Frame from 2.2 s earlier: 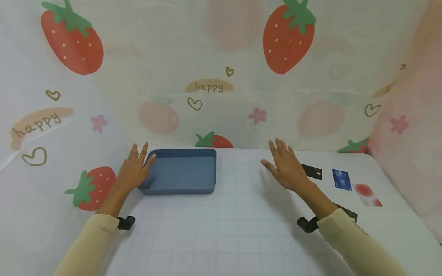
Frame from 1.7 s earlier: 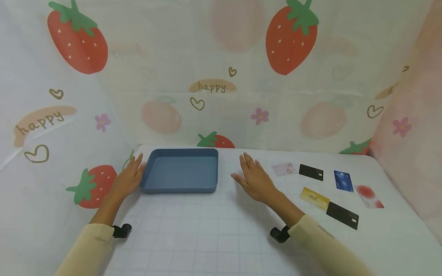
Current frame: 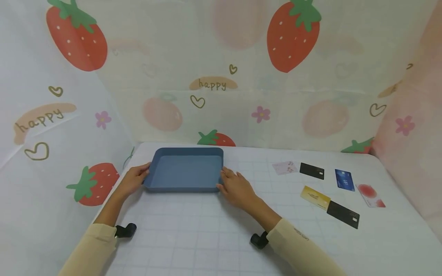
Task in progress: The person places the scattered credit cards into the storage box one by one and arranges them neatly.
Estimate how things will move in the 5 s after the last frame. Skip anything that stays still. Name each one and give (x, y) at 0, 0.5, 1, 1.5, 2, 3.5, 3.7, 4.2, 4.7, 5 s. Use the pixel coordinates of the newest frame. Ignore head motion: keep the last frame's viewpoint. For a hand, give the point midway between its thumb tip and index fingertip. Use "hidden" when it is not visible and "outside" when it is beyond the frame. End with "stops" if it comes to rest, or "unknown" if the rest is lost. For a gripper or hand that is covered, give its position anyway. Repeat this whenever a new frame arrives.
blue rectangular tray: (185, 170) (197, 172) (208, 175) (220, 177) (231, 178) (239, 179) stops
left hand: (153, 164) (163, 166) (172, 168) (184, 169) (195, 170) (204, 169) stops
right hand: (217, 176) (228, 179) (239, 182) (252, 185) (263, 187) (272, 186) (272, 187) (279, 185) (306, 186) (320, 193)

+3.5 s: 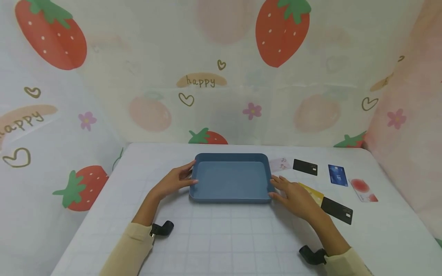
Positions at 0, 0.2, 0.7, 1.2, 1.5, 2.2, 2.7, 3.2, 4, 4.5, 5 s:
black credit card: (337, 211) (337, 211) (337, 211) (337, 211) (337, 211) (337, 211) (335, 210) (336, 210) (337, 209) (335, 201) (331, 194)
right hand: (264, 184) (265, 185) (272, 183) (298, 184) (312, 190) (327, 202) (327, 205) (329, 205) (332, 203) (331, 197) (326, 188)

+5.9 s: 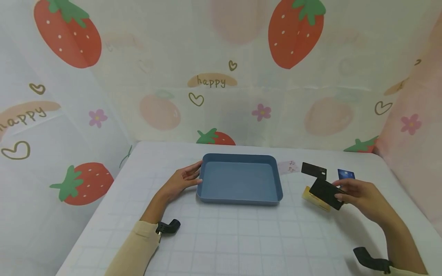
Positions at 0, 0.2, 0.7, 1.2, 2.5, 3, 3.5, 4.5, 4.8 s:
black credit card: (328, 194) (324, 194) (314, 190) (305, 186) (278, 174) (268, 172) (259, 171) (241, 169) (236, 169)
right hand: (324, 187) (320, 187) (309, 184) (301, 180) (277, 168) (265, 165) (257, 163) (240, 162) (235, 162)

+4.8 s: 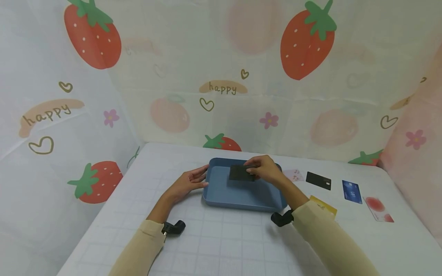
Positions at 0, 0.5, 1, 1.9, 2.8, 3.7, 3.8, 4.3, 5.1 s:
black credit card: (242, 173) (235, 174) (230, 175) (225, 175) stops
right hand: (241, 166) (234, 167) (230, 167) (225, 168) (225, 165) (227, 164) (227, 164) (228, 164) (235, 172)

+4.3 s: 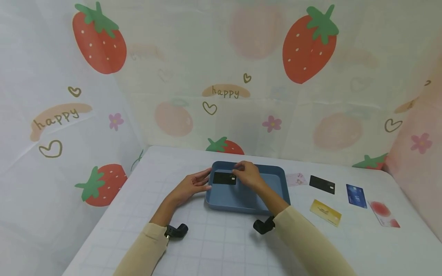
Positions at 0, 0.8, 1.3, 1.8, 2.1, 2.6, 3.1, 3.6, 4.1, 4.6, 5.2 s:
right hand: (231, 167) (238, 174) (243, 180) (252, 182) (257, 183) (262, 182) (271, 179) (279, 176) (286, 175) (289, 175) (299, 180)

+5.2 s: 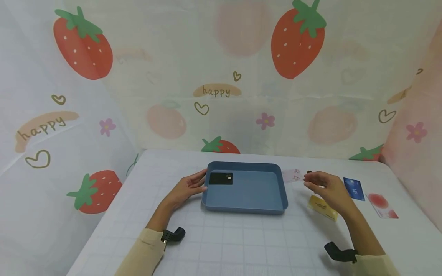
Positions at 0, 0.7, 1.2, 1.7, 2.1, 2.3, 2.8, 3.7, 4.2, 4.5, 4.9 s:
right hand: (296, 177) (307, 184) (309, 188) (313, 192) (314, 197) (315, 199) (315, 203) stops

